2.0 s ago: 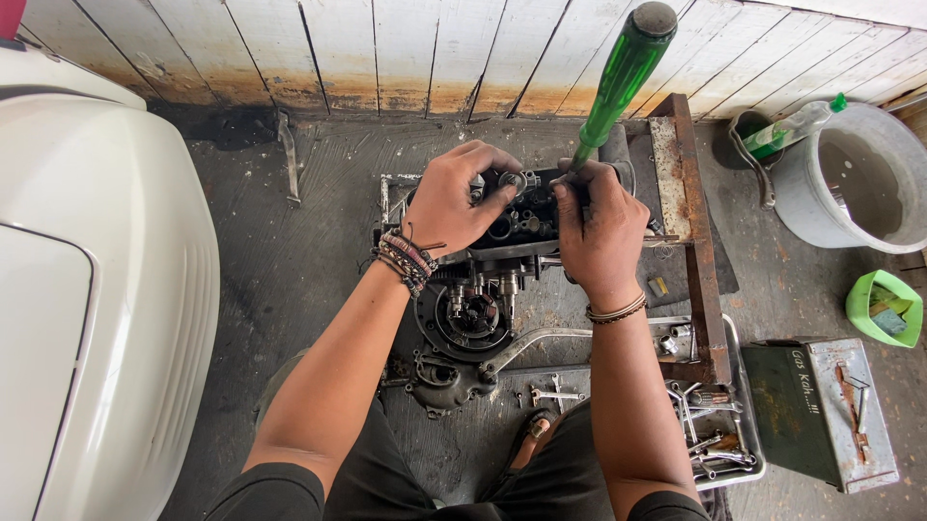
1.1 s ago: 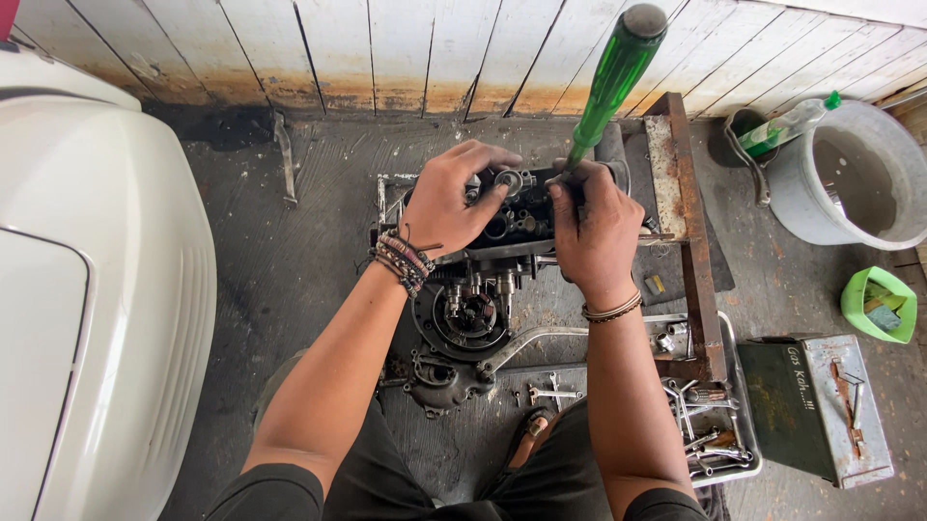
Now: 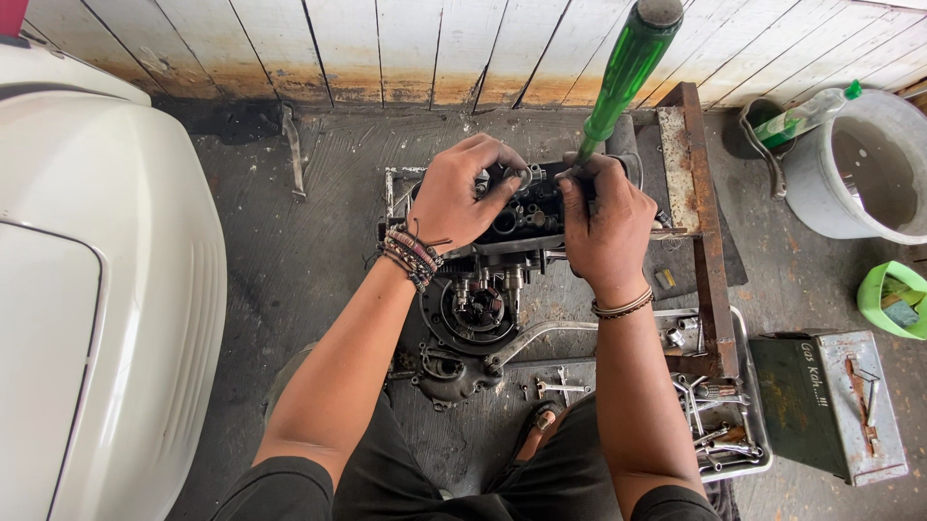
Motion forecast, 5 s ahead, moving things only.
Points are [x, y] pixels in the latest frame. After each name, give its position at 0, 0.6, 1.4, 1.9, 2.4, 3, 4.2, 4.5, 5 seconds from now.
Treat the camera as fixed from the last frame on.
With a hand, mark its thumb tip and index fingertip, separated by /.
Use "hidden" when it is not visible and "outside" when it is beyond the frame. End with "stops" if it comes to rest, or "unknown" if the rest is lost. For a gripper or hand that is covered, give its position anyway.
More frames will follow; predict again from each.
green-handled screwdriver: [598, 126] [596, 126] [596, 127] [597, 125] [596, 126] [597, 124] [653, 128] [645, 129] [635, 133]
left hand: [513, 177]/[522, 165] [515, 177]/[523, 168] [514, 180]/[519, 170] [511, 179]/[527, 161] [522, 178]/[516, 167] [520, 171]/[517, 163] [469, 144]/[479, 132] [463, 144]/[476, 130] [457, 138]/[472, 130]
right hand: [568, 176]/[575, 164] [567, 177]/[573, 166] [565, 176]/[572, 165] [566, 177]/[574, 168] [565, 177]/[573, 168] [566, 178]/[574, 169] [590, 170]/[593, 156] [584, 173]/[592, 161] [581, 175]/[588, 165]

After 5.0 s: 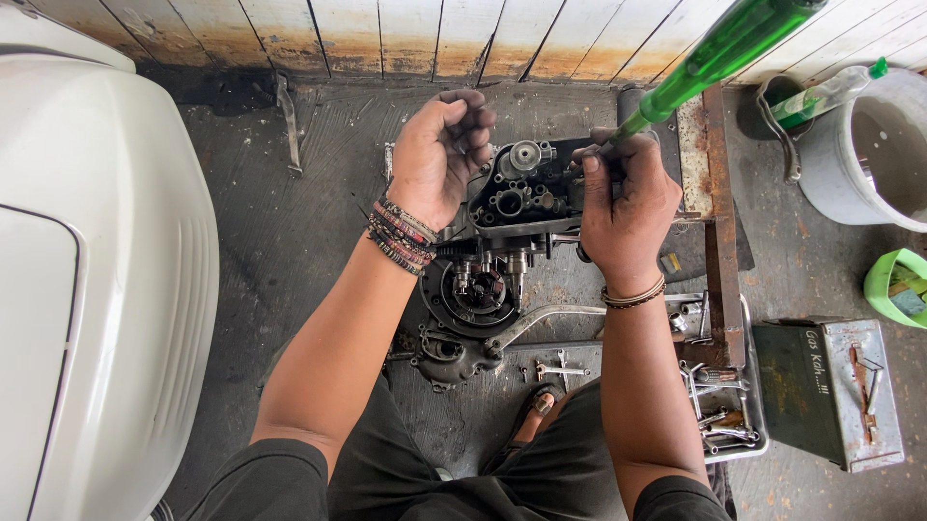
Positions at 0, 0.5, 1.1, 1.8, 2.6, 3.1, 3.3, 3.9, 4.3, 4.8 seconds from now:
green-handled screwdriver: [656, 106] [653, 104] [654, 104] [796, 190] [647, 250] [643, 220] [642, 225] [646, 224] [638, 237] [646, 226]
small round metal cap: [524, 155] [525, 151] [525, 148] [478, 141] [580, 293] [585, 272] stops
left hand: [461, 109]/[477, 101] [541, 171]/[529, 138] [533, 167]/[526, 142] [457, 135]/[515, 146] [574, 284]/[599, 275] [589, 278]/[601, 269] [570, 276]/[569, 275] [580, 275]/[575, 285] [566, 263]/[577, 292] [580, 281]/[581, 284]
right hand: [595, 152]/[603, 141] [595, 148]/[600, 136] [598, 148]/[600, 135] [718, 204]/[713, 185] [589, 300]/[598, 292] [598, 276]/[603, 278] [594, 272]/[600, 276] [593, 274]/[600, 276] [584, 280]/[594, 270] [602, 276]/[597, 264]

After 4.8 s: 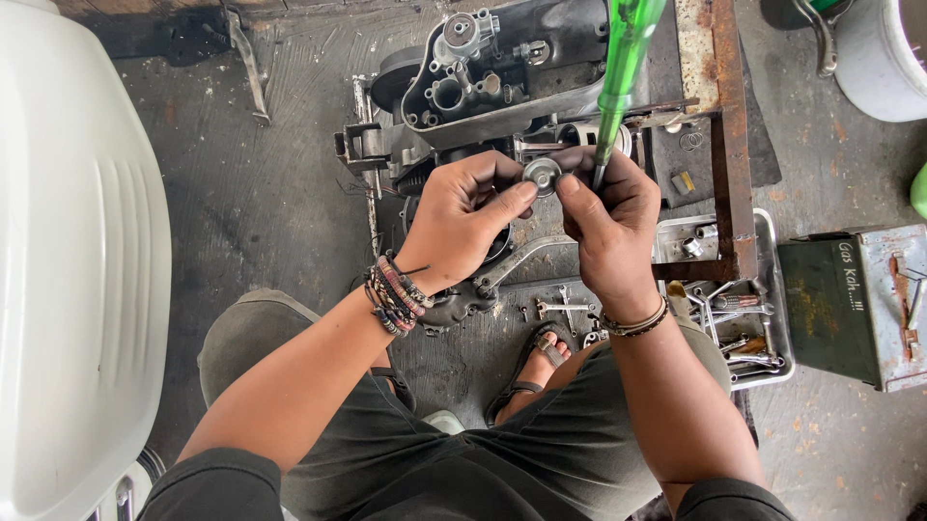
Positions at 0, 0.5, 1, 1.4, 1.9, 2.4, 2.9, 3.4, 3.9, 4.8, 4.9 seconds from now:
green-handled screwdriver: [613, 104] [599, 108] [601, 110] [593, 113] [624, 125] [718, 237] [597, 312] [589, 294] [572, 291] [603, 280] [603, 280]
small round metal cap: [542, 175] [541, 178] [540, 183] [540, 186] [534, 191] [561, 225] [582, 243] [573, 251] [560, 259] [554, 271] [552, 281]
left hand: [534, 181]/[537, 186] [527, 173]/[529, 172] [535, 185]/[539, 186] [528, 183]/[537, 182] [529, 186]/[532, 190] [559, 227]/[565, 219] [580, 241]/[583, 244] [573, 252]/[576, 253] [554, 258]/[563, 264] [554, 270]/[559, 273] [551, 279]/[556, 283]
right hand: [564, 174]/[561, 162] [560, 185]/[560, 186] [561, 187]/[562, 185] [557, 188]/[558, 188] [585, 179]/[567, 186] [703, 253]/[677, 248] [613, 337]/[597, 340] [597, 314]/[591, 313] [579, 308]/[579, 299] [575, 284]/[546, 298] [565, 295]/[542, 297]

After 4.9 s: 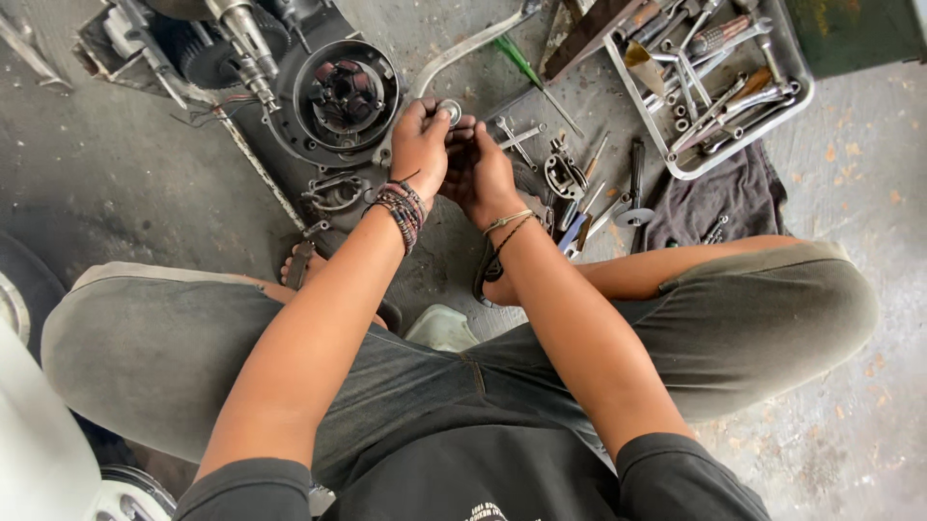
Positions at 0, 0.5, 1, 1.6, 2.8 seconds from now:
small round metal cap: [448, 111] [475, 137] [479, 150] [531, 164] [518, 166]
small flat brush: [645, 68] [645, 68] [645, 68] hidden [582, 166]
left hand: [446, 110]/[455, 112] [478, 137]/[482, 131] [481, 148]/[485, 144] [530, 163]/[535, 166] [511, 160]/[512, 162]
right hand: [478, 123]/[451, 138] [491, 146]/[481, 156] [522, 134]/[508, 149] [659, 154]/[669, 183] [561, 198]/[566, 200]

